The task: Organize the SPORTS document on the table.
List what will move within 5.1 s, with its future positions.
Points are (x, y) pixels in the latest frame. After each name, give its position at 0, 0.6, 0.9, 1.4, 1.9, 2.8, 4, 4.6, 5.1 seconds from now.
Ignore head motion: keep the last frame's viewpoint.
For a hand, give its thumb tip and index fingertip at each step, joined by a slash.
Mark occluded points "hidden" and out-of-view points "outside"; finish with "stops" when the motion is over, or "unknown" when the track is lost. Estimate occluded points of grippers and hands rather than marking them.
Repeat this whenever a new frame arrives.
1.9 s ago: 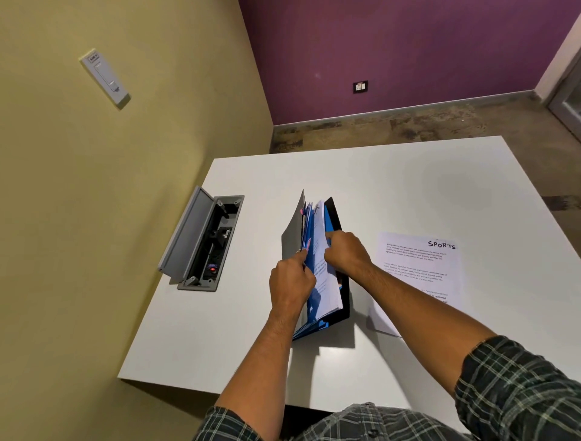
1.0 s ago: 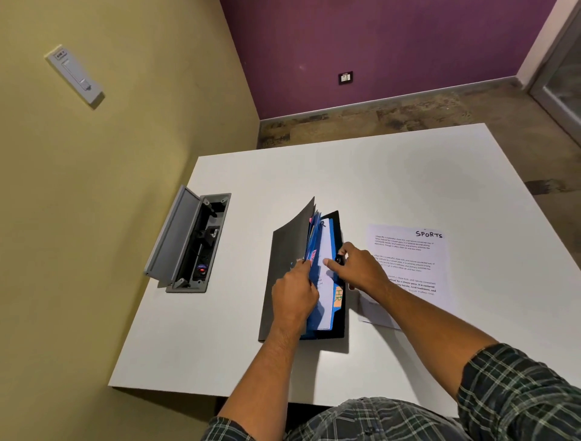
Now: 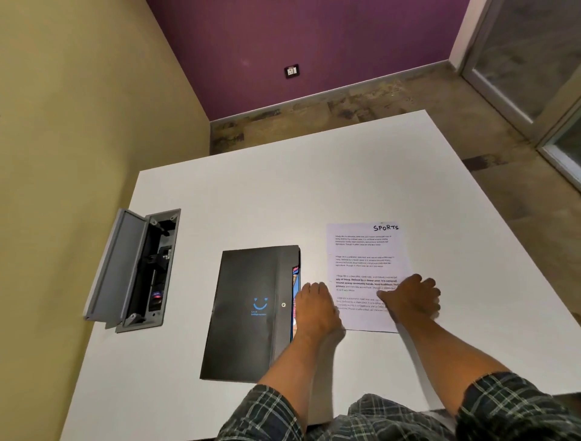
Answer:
stack of printed SPORTS sheets: (368, 275) (367, 273) (366, 275) (366, 273) (329, 266) (296, 313) (308, 314) (319, 311) (347, 302)
left hand: (337, 309)/(325, 296) (344, 289)/(325, 287) (349, 292)/(327, 287) (339, 279)/(326, 271) (314, 273)/(311, 257) (267, 314)/(259, 309) (271, 332)/(267, 326) (277, 329)/(269, 319) (302, 322)/(302, 309)
right hand: (378, 295)/(412, 288) (386, 292)/(408, 281) (390, 293)/(409, 283) (383, 281)/(389, 285) (370, 264)/(359, 274) (326, 286)/(328, 285) (360, 276)/(373, 247) (382, 306)/(387, 291) (411, 311)/(404, 296)

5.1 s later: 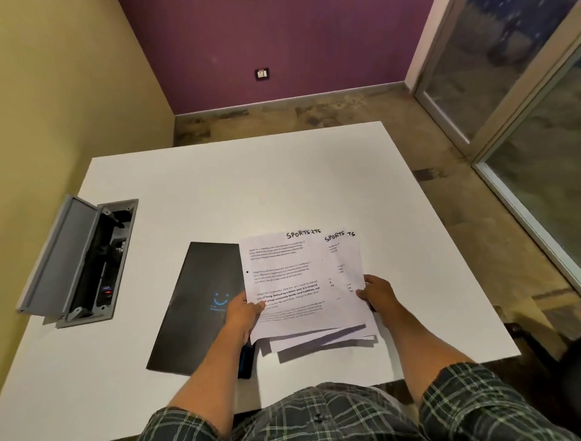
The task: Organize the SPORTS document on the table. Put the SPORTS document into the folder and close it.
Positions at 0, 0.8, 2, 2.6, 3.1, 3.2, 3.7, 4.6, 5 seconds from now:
black expanding folder with blue dividers: (204, 306) (204, 306) (204, 306) (204, 306) (204, 306) (212, 305) (210, 304) (233, 288) (233, 293)
stack of printed SPORTS sheets: (304, 286) (328, 289) (333, 253) (327, 244) (323, 261) (323, 265) (323, 275) (288, 209) (263, 257)
left hand: (262, 309)/(262, 297) (299, 292)/(295, 283) (297, 274)/(300, 274) (284, 277)/(290, 274) (244, 303)/(235, 311) (249, 323)/(226, 311) (234, 335)/(237, 291) (224, 286)/(218, 245) (226, 283)/(223, 249)
right hand: (362, 296)/(356, 284) (355, 301)/(355, 290) (349, 266)/(351, 255) (338, 258)/(341, 247) (336, 282)/(339, 268) (336, 284)/(340, 270) (336, 295)/(339, 282) (305, 230)/(305, 218) (289, 259)/(286, 265)

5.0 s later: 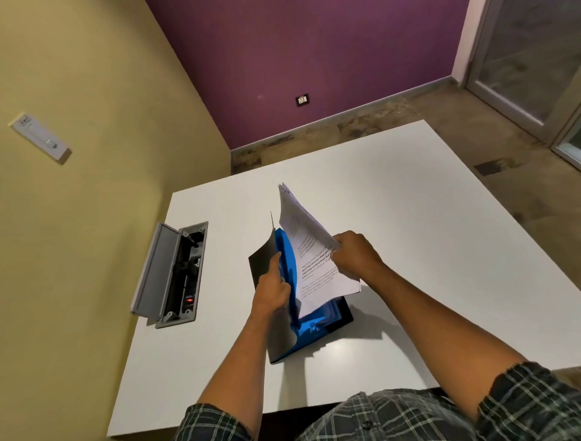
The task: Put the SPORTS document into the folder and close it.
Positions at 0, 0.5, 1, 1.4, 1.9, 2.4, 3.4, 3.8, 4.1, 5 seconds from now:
black expanding folder with blue dividers: (292, 298) (291, 300) (288, 297) (287, 293) (290, 291) (300, 288) (309, 285) (312, 284) stops
stack of printed SPORTS sheets: (313, 255) (310, 259) (297, 270) (292, 269) (302, 273) (313, 277) (329, 277) (334, 281) (344, 286) hidden
left hand: (284, 281)/(279, 253) (292, 281)/(287, 256) (286, 279)/(279, 256) (283, 275)/(273, 254) (291, 278)/(285, 252) (306, 273)/(296, 250) (319, 274)/(318, 258) (318, 275)/(318, 259) (338, 279)/(338, 267) (344, 316)/(338, 280)
right hand: (339, 257)/(335, 261) (320, 252)/(322, 246) (308, 260)/(306, 252) (303, 255)/(300, 257) (308, 261)/(309, 266) (313, 263)/(320, 270) (351, 271)/(357, 270) (336, 268)/(344, 275) (351, 266)/(359, 266) (356, 278)/(358, 274)

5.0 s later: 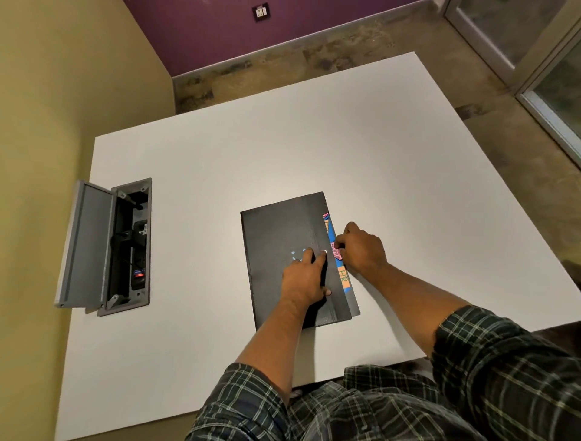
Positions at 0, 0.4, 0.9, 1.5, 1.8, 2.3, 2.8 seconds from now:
left hand: (328, 292)/(320, 252) (334, 301)/(313, 254) (337, 297)/(315, 253) (321, 309)/(310, 255) (323, 306)/(289, 252) (323, 303)/(291, 251) (312, 306)/(285, 253)
right hand: (340, 249)/(341, 244) (337, 261)/(336, 240) (333, 250)/(333, 245) (342, 269)/(334, 251) (333, 269)/(329, 249) (332, 267)/(330, 249) (341, 263)/(339, 244)

